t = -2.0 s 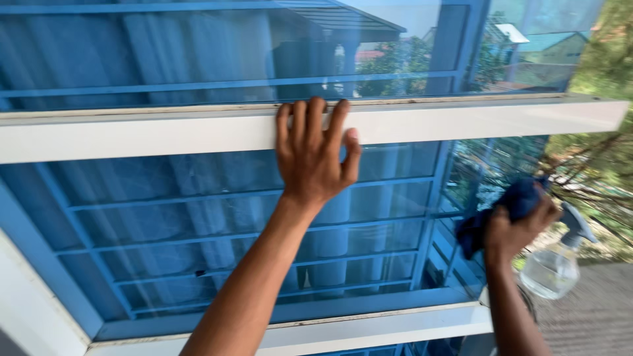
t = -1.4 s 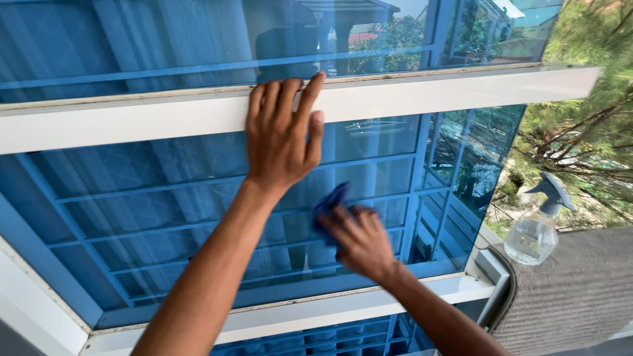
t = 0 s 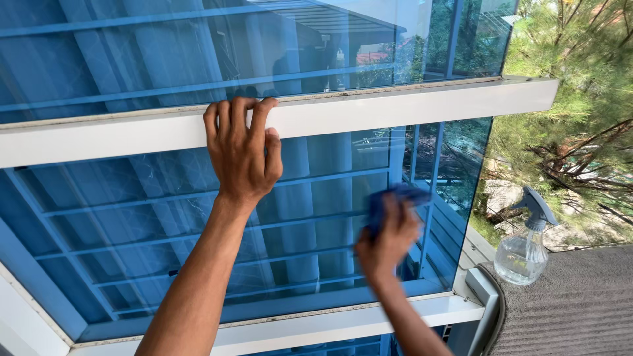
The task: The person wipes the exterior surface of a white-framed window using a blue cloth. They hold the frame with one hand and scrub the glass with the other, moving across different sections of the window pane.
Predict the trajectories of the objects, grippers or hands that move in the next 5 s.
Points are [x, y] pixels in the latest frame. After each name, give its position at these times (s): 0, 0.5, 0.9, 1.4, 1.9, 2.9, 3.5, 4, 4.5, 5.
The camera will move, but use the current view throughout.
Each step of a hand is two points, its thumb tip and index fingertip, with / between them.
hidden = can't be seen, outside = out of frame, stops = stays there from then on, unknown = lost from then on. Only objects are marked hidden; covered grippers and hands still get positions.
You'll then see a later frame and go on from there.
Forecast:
blue cloth: [392, 208] [395, 205] [393, 207] [400, 211] [368, 225] [394, 243] [396, 254] [371, 276] [344, 294] [448, 277]
left hand: [274, 129]/[273, 102] [268, 126]/[266, 102] [265, 131]/[263, 113] [268, 126]/[265, 108] [270, 125]/[263, 110] [273, 127]/[266, 107] [277, 125]/[269, 106] [277, 120]/[264, 106] [280, 122]/[267, 99] [276, 124]/[266, 108]
right hand: [374, 229]/[389, 197] [384, 241]/[389, 204] [376, 229]/[390, 197] [391, 243]/[394, 208] [352, 250]/[365, 218] [376, 257]/[399, 231] [388, 267]/[394, 241] [352, 289]/[374, 264] [341, 313]/[325, 298] [431, 284]/[455, 264]

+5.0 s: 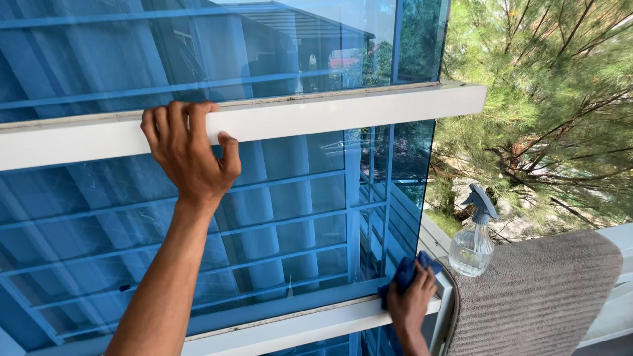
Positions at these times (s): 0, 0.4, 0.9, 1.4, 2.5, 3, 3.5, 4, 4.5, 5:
blue cloth: [409, 275] [276, 302] [336, 289] [393, 219] [398, 155] [383, 260] [364, 185] [366, 151] [386, 159] [241, 208]
left hand: [224, 131]/[214, 114] [218, 130]/[208, 109] [219, 129]/[209, 107] [210, 131]/[214, 106] [205, 130]/[204, 112] [202, 129]/[201, 114] [200, 127]/[199, 113] [208, 131]/[205, 113] [213, 127]/[207, 107] [213, 125]/[207, 105]
right hand: [395, 282]/[415, 262] [267, 323]/[257, 304] [330, 304]/[327, 279] [385, 218]/[413, 193] [395, 157]/[420, 126] [374, 261]/[404, 236] [362, 193]/[383, 157] [376, 140]/[422, 120] [388, 156]/[407, 130] [246, 212]/[222, 184]

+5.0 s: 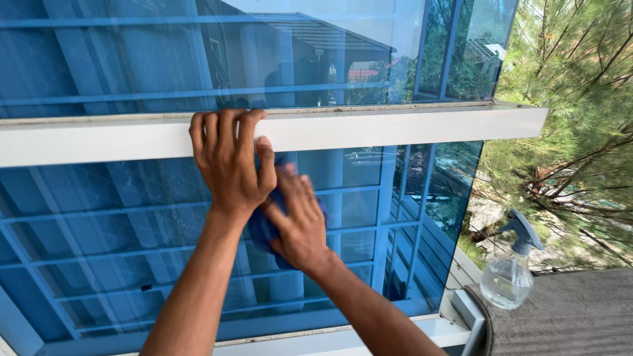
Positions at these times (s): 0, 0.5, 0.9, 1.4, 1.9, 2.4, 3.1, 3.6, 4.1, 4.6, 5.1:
blue cloth: [277, 218] [425, 192] [265, 236] [442, 192] [338, 242] [338, 227] [412, 250] [362, 261] [387, 286] [323, 306] [387, 306]
right hand: [280, 221]/[261, 193] [422, 187]/[440, 166] [265, 244]/[243, 214] [437, 188]/[464, 170] [339, 263]/[328, 230] [333, 242]/[343, 212] [406, 256]/[425, 229] [354, 282]/[358, 253] [374, 291]/[408, 269] [320, 318]/[310, 303] [386, 303]/[411, 291]

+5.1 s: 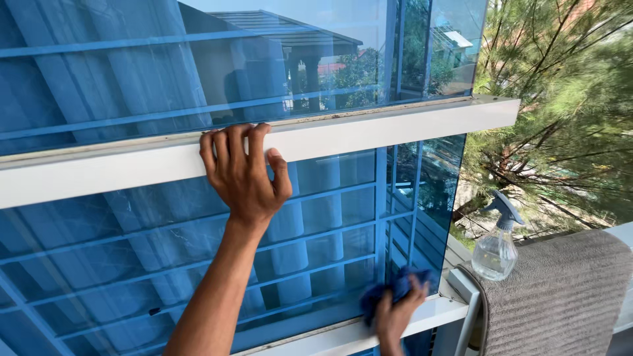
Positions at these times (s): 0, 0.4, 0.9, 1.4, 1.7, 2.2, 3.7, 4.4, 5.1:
blue cloth: [391, 294] [282, 325] [417, 288] [426, 231] [430, 167] [415, 284] [358, 192] [324, 303] [307, 316]
left hand: [272, 149]/[266, 130] [277, 151]/[271, 126] [274, 151]/[269, 128] [266, 149]/[262, 130] [267, 150]/[263, 132] [264, 151]/[261, 132] [269, 149]/[263, 129] [267, 148]/[262, 127] [238, 160]/[232, 123]
right hand: [389, 291]/[411, 276] [283, 336]/[275, 322] [409, 296]/[427, 275] [416, 232]/[451, 209] [430, 160]/[458, 135] [406, 296]/[433, 267] [349, 217]/[363, 174] [333, 311]/[307, 307] [303, 354]/[294, 336]

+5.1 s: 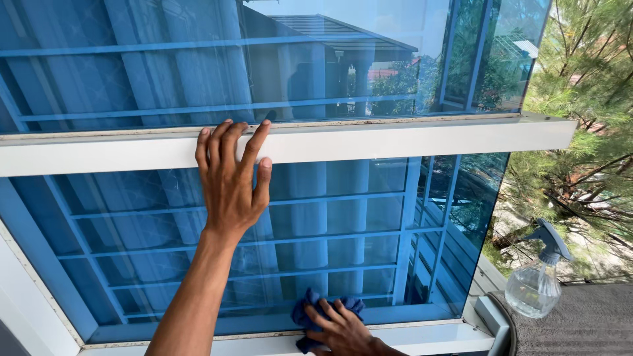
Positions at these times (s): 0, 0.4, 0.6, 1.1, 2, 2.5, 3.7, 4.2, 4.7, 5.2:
blue cloth: [322, 314] [324, 192] [302, 211] [292, 266] [316, 264] [343, 313] [396, 232] [390, 292] [433, 181] [427, 314]
left hand: [269, 157]/[268, 123] [263, 154]/[262, 127] [258, 152]/[257, 126] [256, 153]/[257, 127] [254, 152]/[255, 122] [254, 155]/[251, 124] [247, 152]/[246, 130] [339, 156]/[337, 122] [393, 150]/[397, 121] [392, 149]/[395, 123]
right hand: [313, 350]/[307, 331] [320, 197]/[320, 174] [297, 226]/[288, 207] [291, 274]/[271, 264] [314, 275]/[297, 261] [340, 328]/[322, 312] [403, 246]/[385, 224] [403, 311]/[379, 287] [444, 191]/[442, 161] [428, 327]/[435, 295]

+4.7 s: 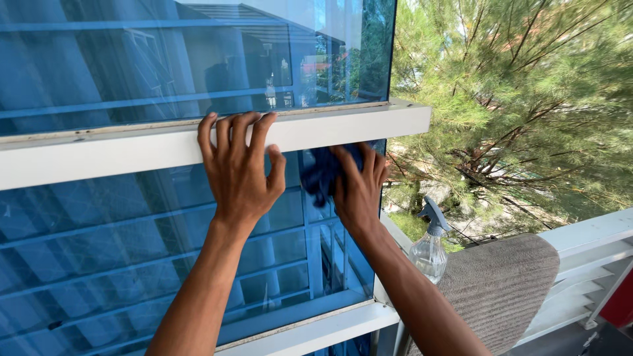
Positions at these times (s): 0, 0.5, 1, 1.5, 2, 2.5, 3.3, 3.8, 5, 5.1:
blue cloth: [331, 172] [348, 298] [352, 164] [351, 305] [334, 175] [333, 178] outside [205, 196] [110, 250] [134, 246]
left hand: [272, 146]/[271, 116] [270, 145]/[268, 118] [269, 144]/[266, 118] [267, 146]/[262, 124] [346, 219]/[361, 191] [359, 218]/[355, 174] [12, 249]/outside [242, 198]/[230, 176] [155, 254]/[114, 248] [178, 251]/[122, 245]
right hand: [344, 181]/[336, 152] [350, 310]/[353, 279] [367, 167]/[384, 140] [359, 312]/[370, 282] [343, 174]/[379, 149] [375, 177]/[408, 139] [365, 137]/[361, 111] [363, 137]/[355, 105] [390, 113]/[390, 115] [393, 115]/[391, 116]

